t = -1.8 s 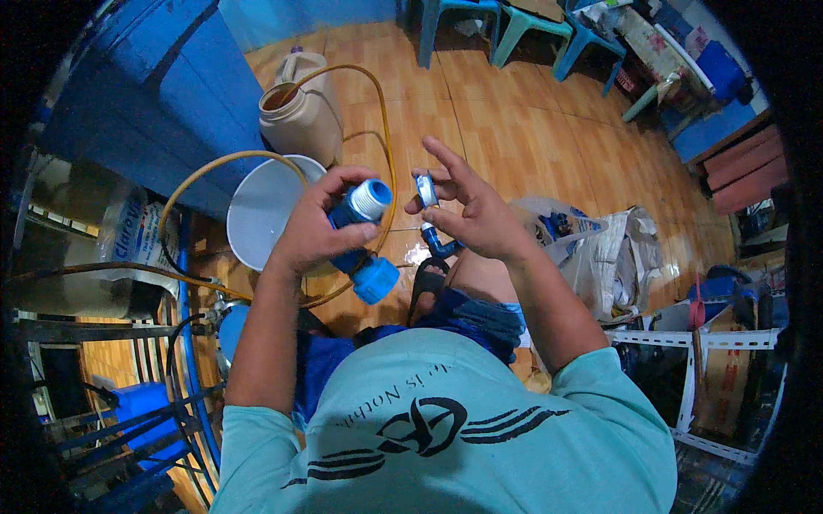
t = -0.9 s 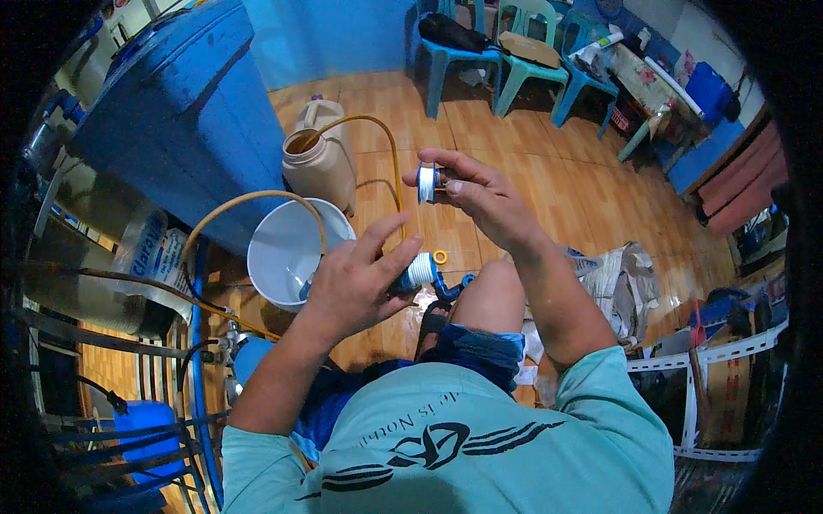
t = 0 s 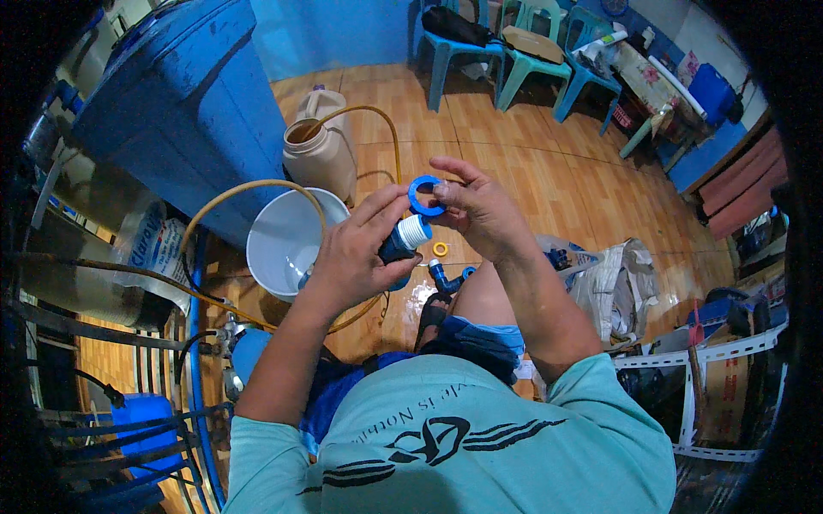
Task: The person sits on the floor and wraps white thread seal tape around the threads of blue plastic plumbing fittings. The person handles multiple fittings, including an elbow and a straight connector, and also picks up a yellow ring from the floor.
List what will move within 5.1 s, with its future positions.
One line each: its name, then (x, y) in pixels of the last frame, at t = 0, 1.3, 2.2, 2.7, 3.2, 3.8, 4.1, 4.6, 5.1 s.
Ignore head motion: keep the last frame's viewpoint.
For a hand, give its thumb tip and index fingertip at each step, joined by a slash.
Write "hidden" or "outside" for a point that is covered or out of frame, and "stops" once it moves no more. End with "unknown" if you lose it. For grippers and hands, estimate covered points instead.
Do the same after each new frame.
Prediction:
blue elbow pipe fitting: (396, 247) (411, 230) (390, 254) (377, 215) (385, 233) (390, 246) (393, 250) (369, 242) (371, 234)
roll of white thread seal tape: (428, 195) (429, 158) (451, 144) (400, 166) (394, 169) (397, 164) (395, 153) (412, 205) (373, 119)
left hand: (410, 262)/(413, 199) (436, 247)/(428, 189) (404, 272)/(409, 219) (388, 233)/(375, 177) (391, 245)/(402, 203) (392, 265)/(410, 227) (393, 270)/(409, 232) (388, 254)/(391, 207) (386, 252)/(385, 214)
right hand: (439, 182)/(433, 160) (508, 121)/(426, 129) (491, 120)/(448, 114) (451, 118)/(387, 144) (454, 119)/(385, 147) (434, 106)/(383, 147) (426, 100)/(385, 137) (427, 183)/(409, 191) (384, 104)/(360, 98)

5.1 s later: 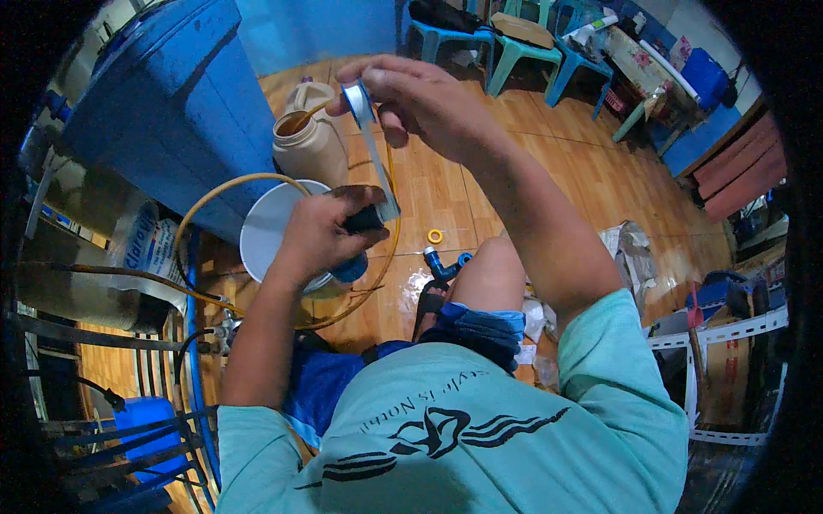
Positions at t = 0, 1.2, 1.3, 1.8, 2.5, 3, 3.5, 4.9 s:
blue elbow pipe fitting: (363, 221) (345, 213) (343, 222) (362, 222) (354, 227) (352, 236) (364, 229) (357, 231)
roll of white thread seal tape: (359, 104) (380, 281) (366, 218) (370, 156) (382, 271) (368, 216) (375, 160) (385, 270)
left hand: (378, 239)/(375, 200) (358, 236)/(352, 197) (361, 240)/(355, 202) (367, 244)/(362, 208) (362, 244)/(357, 208) (366, 250)/(361, 214) (369, 250)/(368, 212) (365, 251)/(362, 215)
right hand: (369, 88)/(345, 84) (382, 278)/(369, 237) (375, 226)/(357, 181) (378, 163)/(362, 145) (383, 267)/(371, 228) (378, 223)/(366, 191) (380, 176)/(367, 158) (390, 258)/(380, 236)

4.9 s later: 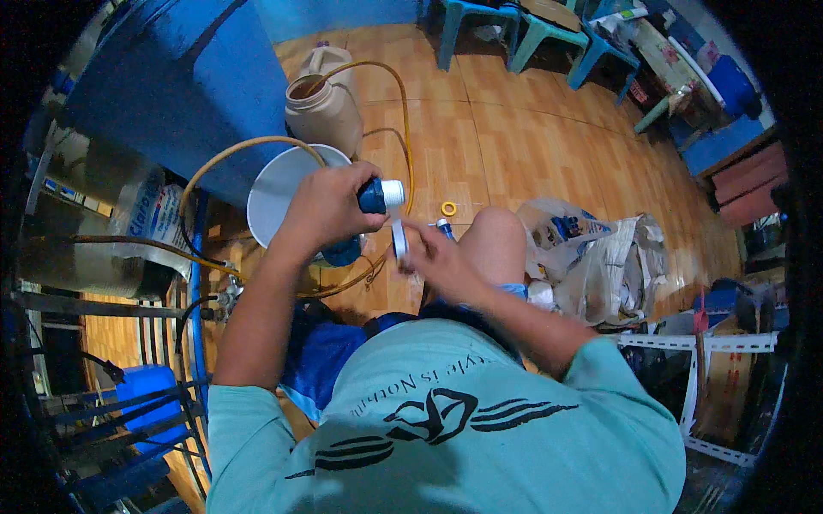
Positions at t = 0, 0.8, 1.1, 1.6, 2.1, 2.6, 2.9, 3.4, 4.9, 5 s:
blue elbow pipe fitting: (370, 198) (367, 202) (379, 207) (357, 202) (353, 212) (351, 214) (345, 211) (357, 212) (350, 195) (351, 202)
roll of white thread seal tape: (399, 240) (398, 238) (398, 161) (391, 250) (384, 258) (358, 169) (373, 265) (364, 171) (374, 221) (359, 185)
left hand: (379, 220)/(377, 181) (375, 224)/(375, 186) (381, 230)/(380, 192) (365, 226)/(364, 189) (362, 229)/(359, 195) (360, 234)/(355, 200) (354, 230)/(349, 196) (365, 233)/(359, 198) (362, 215)/(354, 182) (362, 219)/(354, 186)
right hand: (405, 228)/(395, 205) (401, 228)/(393, 199) (401, 177)/(386, 160) (393, 242)/(385, 209) (385, 253)/(374, 212) (370, 188)/(354, 160) (377, 249)/(362, 221) (373, 184)/(360, 170) (377, 219)/(362, 190) (365, 178)/(348, 160)

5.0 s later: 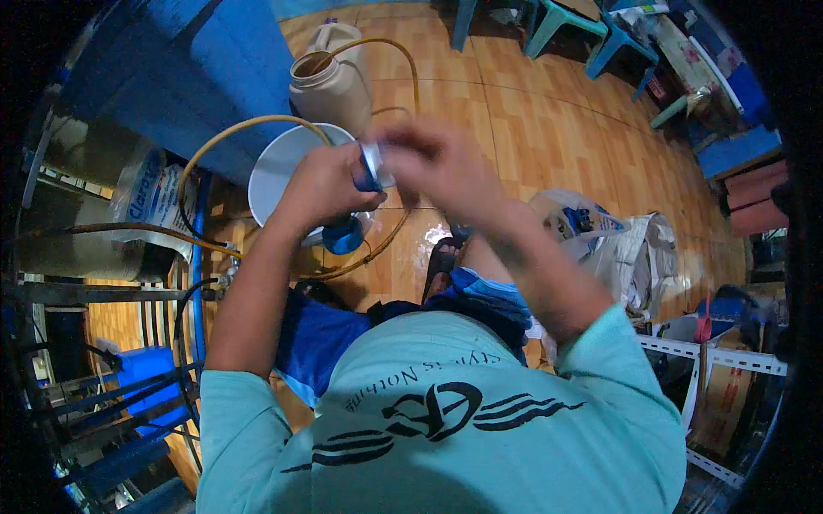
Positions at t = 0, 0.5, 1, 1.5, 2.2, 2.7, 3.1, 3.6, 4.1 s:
blue elbow pipe fitting: (363, 179) (370, 176) (382, 175) (366, 180) (356, 163) (350, 176) (345, 170) (345, 173) (348, 182)
roll of white thread seal tape: (372, 163) (373, 118) (402, 132) (400, 174) (395, 203) (387, 234) (382, 246) (378, 241) (370, 197)
left hand: (374, 198)/(367, 162) (380, 197)/(375, 160) (394, 196)/(391, 159) (377, 201)/(375, 167) (371, 183)/(365, 146) (362, 196)/(356, 162) (359, 192)/(353, 157) (355, 193)/(349, 157) (357, 205)/(349, 172)
right hand: (379, 156)/(362, 136) (386, 112)/(374, 99) (409, 129)/(398, 118) (411, 165)/(392, 144) (398, 205)/(388, 186) (390, 229)/(375, 210) (382, 253)/(373, 221) (385, 251)/(367, 219) (376, 202)/(360, 178)

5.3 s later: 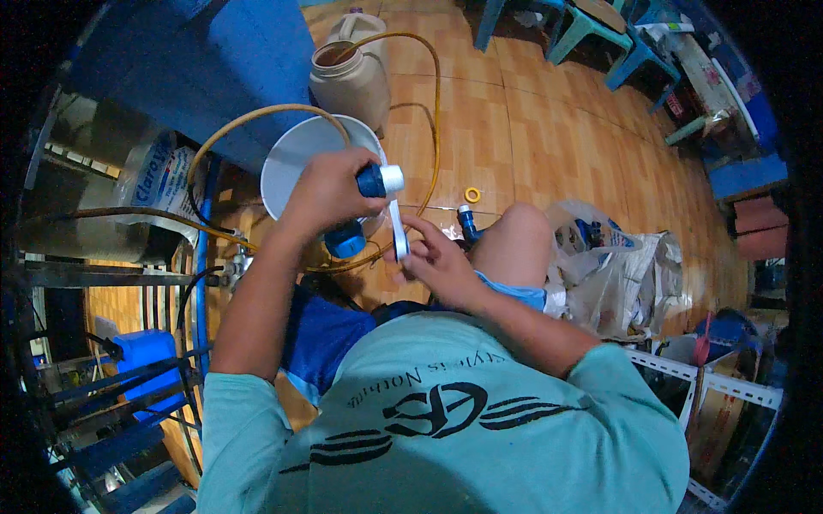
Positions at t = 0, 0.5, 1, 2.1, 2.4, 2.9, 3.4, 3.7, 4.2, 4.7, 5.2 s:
blue elbow pipe fitting: (369, 181) (378, 190) (382, 190) (361, 183) (372, 190) (361, 174) (357, 185) (338, 137) (305, 136) (260, 119) (233, 113)
roll of white thread seal tape: (401, 245) (400, 222) (400, 145) (404, 256) (391, 111) (421, 291) (419, 121) (430, 129) (416, 97) (350, 66) (366, 117)
left hand: (379, 202)/(374, 166) (387, 211)/(381, 177) (392, 213)/(388, 174) (374, 205)/(371, 168) (382, 211)/(384, 172) (377, 194)/(369, 163) (371, 209)/(362, 172) (368, 156)/(360, 123) (333, 104)/(357, 101) (288, 61)/(322, 76) (242, 51)/(290, 68)
right hand: (401, 258)/(394, 224) (404, 228)/(389, 193) (408, 140)/(394, 113) (409, 254)/(389, 226) (401, 108)/(383, 96) (430, 307)/(418, 261) (424, 127)/(414, 95) (430, 148)/(432, 94) (422, 104)/(402, 87) (346, 67)/(328, 55) (358, 114)/(345, 117)

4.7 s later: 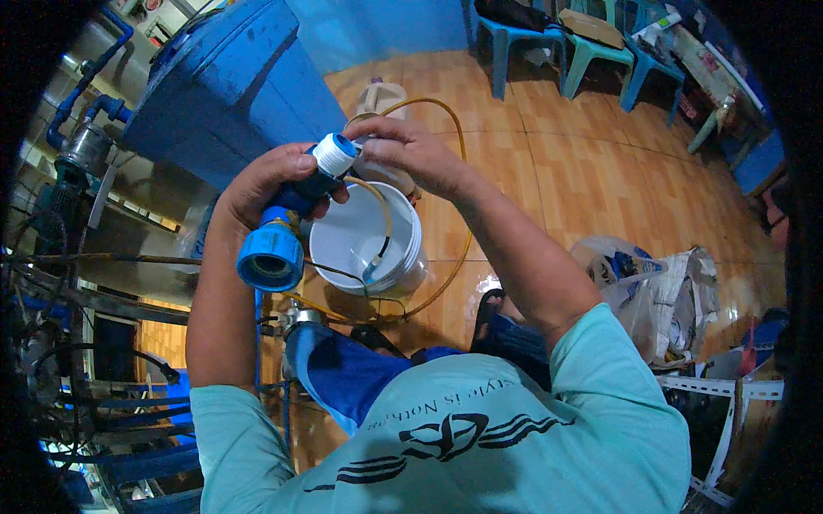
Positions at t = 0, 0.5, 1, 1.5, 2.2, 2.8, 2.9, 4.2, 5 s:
blue elbow pipe fitting: (298, 199) (279, 193) (350, 188) (345, 210) (357, 205) (341, 240) (345, 248) (398, 291) (461, 264)
roll of white thread seal tape: (364, 149) (383, 189) (398, 202) (428, 198) (409, 232) (431, 213) (423, 220) (508, 219) hidden
left hand: (311, 160)/(342, 161) (279, 150)/(318, 156) (374, 207)/(367, 168) (377, 235)/(378, 180) (385, 225)/(385, 186) (364, 231)/(365, 196) (369, 240)/(370, 201) (408, 302)/(426, 260) (471, 293)/(488, 218)
right hand: (360, 151)/(347, 141) (376, 187)/(369, 189) (386, 183)/(376, 186) (400, 215)/(377, 194) (404, 229)/(391, 217) (431, 189)/(413, 183) (429, 199)/(413, 184) (507, 234)/(507, 207) (553, 270)/(553, 253)

